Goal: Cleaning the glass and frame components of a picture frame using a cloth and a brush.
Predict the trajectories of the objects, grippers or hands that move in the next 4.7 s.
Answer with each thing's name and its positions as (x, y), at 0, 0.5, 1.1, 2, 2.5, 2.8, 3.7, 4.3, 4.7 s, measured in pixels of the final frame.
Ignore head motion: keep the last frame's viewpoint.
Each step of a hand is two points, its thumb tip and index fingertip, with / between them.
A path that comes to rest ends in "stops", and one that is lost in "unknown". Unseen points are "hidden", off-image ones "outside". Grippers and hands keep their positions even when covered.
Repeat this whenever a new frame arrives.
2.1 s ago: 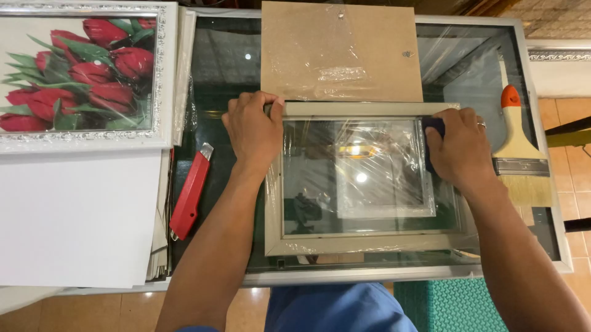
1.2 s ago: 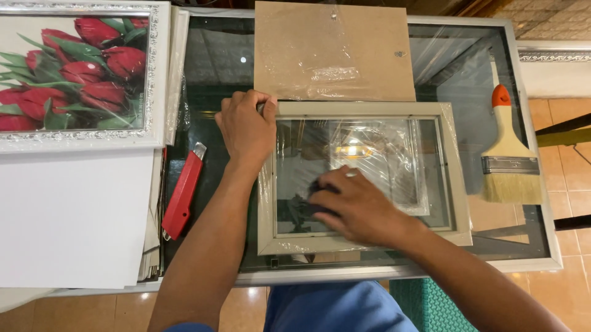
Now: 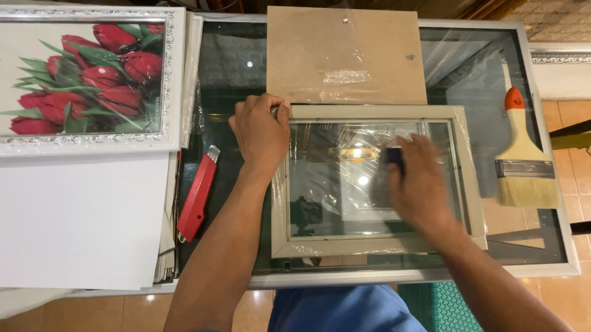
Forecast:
dark blue cloth: (395, 161) (376, 152) (311, 142) (296, 145) (413, 181) (317, 149) (437, 142) (437, 142) (389, 203)
left hand: (285, 106)/(282, 108) (286, 106)/(282, 108) (288, 106)/(282, 108) (283, 101)/(279, 109) (285, 106)/(281, 109) (285, 104)/(281, 108) (286, 105)/(280, 108) (298, 108)/(283, 106) (295, 111)/(282, 110)
right hand: (393, 167)/(397, 140) (373, 160)/(378, 139) (311, 152)/(307, 131) (296, 154)/(295, 138) (409, 183)/(405, 165) (319, 160)/(316, 139) (440, 141)/(443, 125) (439, 141)/(442, 126) (387, 216)/(379, 204)

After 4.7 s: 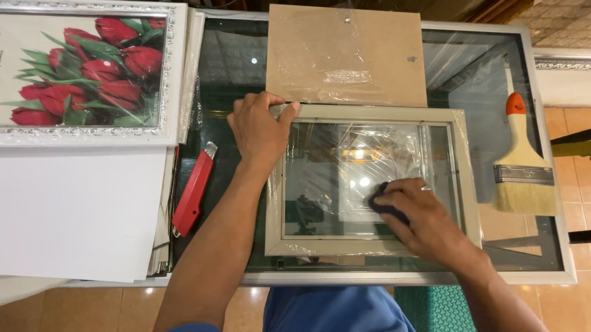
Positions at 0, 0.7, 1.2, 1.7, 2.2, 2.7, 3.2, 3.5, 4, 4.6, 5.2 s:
dark blue cloth: (385, 203) (393, 183) (335, 200) (307, 156) (405, 157) (376, 157) (305, 141) (299, 121) (388, 135) (300, 127) (397, 146)
left hand: (295, 108)/(281, 107) (298, 107)/(283, 105) (296, 107)/(282, 105) (298, 107)/(282, 105) (296, 107)/(282, 104) (297, 106)/(282, 104) (280, 96)/(279, 105) (275, 94)/(281, 104) (282, 105)/(282, 104) stops
right hand: (383, 216)/(375, 204) (394, 199)/(384, 184) (337, 212)/(330, 198) (307, 162)/(305, 149) (400, 160)/(404, 141) (374, 174)/(372, 154) (301, 154)/(295, 140) (295, 135)/(291, 124) (387, 146)/(387, 129) (295, 146)/(297, 136) (393, 157)/(396, 137)

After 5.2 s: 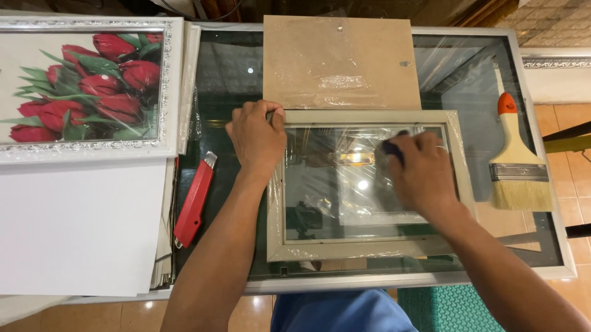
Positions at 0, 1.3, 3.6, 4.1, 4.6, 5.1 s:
dark blue cloth: (393, 150) (386, 182) (306, 146) (300, 164) (367, 183) (308, 158)
right hand: (391, 161)/(393, 142) (386, 198)/(387, 176) (307, 159)/(305, 139) (301, 176)/(299, 157) (368, 198)/(365, 179) (313, 175)/(310, 156)

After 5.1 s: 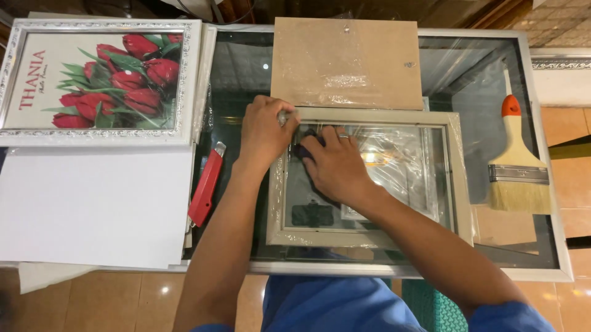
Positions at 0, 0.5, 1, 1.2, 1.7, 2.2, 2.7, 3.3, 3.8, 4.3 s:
dark blue cloth: (307, 147) (399, 139) (358, 148) (415, 154) (304, 139) (314, 147) (405, 168) (378, 192) (299, 172) (369, 138)
left hand: (296, 119)/(290, 113) (287, 112)/(280, 110) (284, 113)/(279, 111) stops
right hand: (310, 163)/(309, 144) (390, 151)/(398, 130) (357, 160)/(356, 140) (410, 160)/(414, 139) (310, 155)/(304, 136) (318, 167)/(316, 145) (401, 179)/(402, 159) (383, 209)/(374, 195) (308, 186)/(298, 169) (367, 151)/(365, 132)

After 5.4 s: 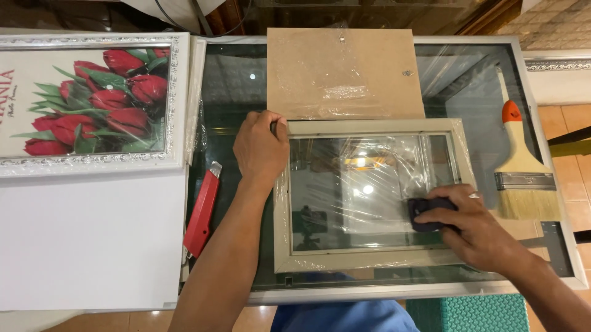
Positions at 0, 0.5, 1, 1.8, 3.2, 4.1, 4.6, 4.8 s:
dark blue cloth: (428, 213) (331, 224) (359, 210) (387, 158) (304, 210) (347, 152) (329, 161) (306, 158)
right hand: (443, 233)/(416, 223) (350, 237)/(336, 238) (367, 235)/(357, 222) (383, 171)/(390, 147) (309, 224)/(303, 206) (348, 163)/(353, 145) (330, 176)/(337, 159) (311, 170)/(316, 152)

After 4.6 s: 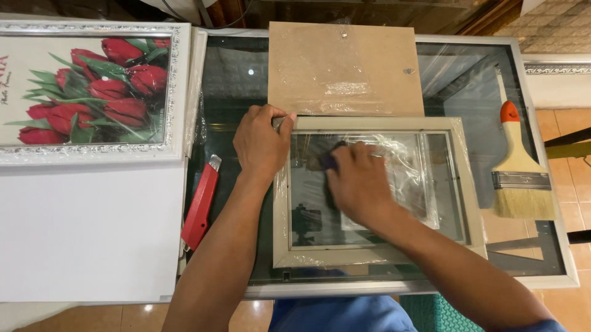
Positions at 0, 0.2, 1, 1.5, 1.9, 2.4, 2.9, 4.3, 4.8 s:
dark blue cloth: (331, 159) (308, 155) (304, 159) (398, 147) (333, 157) (341, 157) (415, 151) (303, 191) (375, 163)
left hand: (292, 119)/(282, 120) (292, 119)/(283, 120) (290, 121)/(282, 120) (291, 119)/(282, 120) (290, 120)/(282, 120) (291, 119)/(282, 119) (289, 118)/(281, 120) (291, 118)/(282, 119) (310, 116)/(302, 111)
right hand: (332, 173)/(339, 156) (312, 167)/(318, 149) (310, 170)/(312, 154) (392, 159)/(406, 145) (334, 170)/(341, 155) (339, 170)/(346, 155) (410, 158)/(420, 143) (308, 207)/(309, 188) (365, 162)/(369, 140)

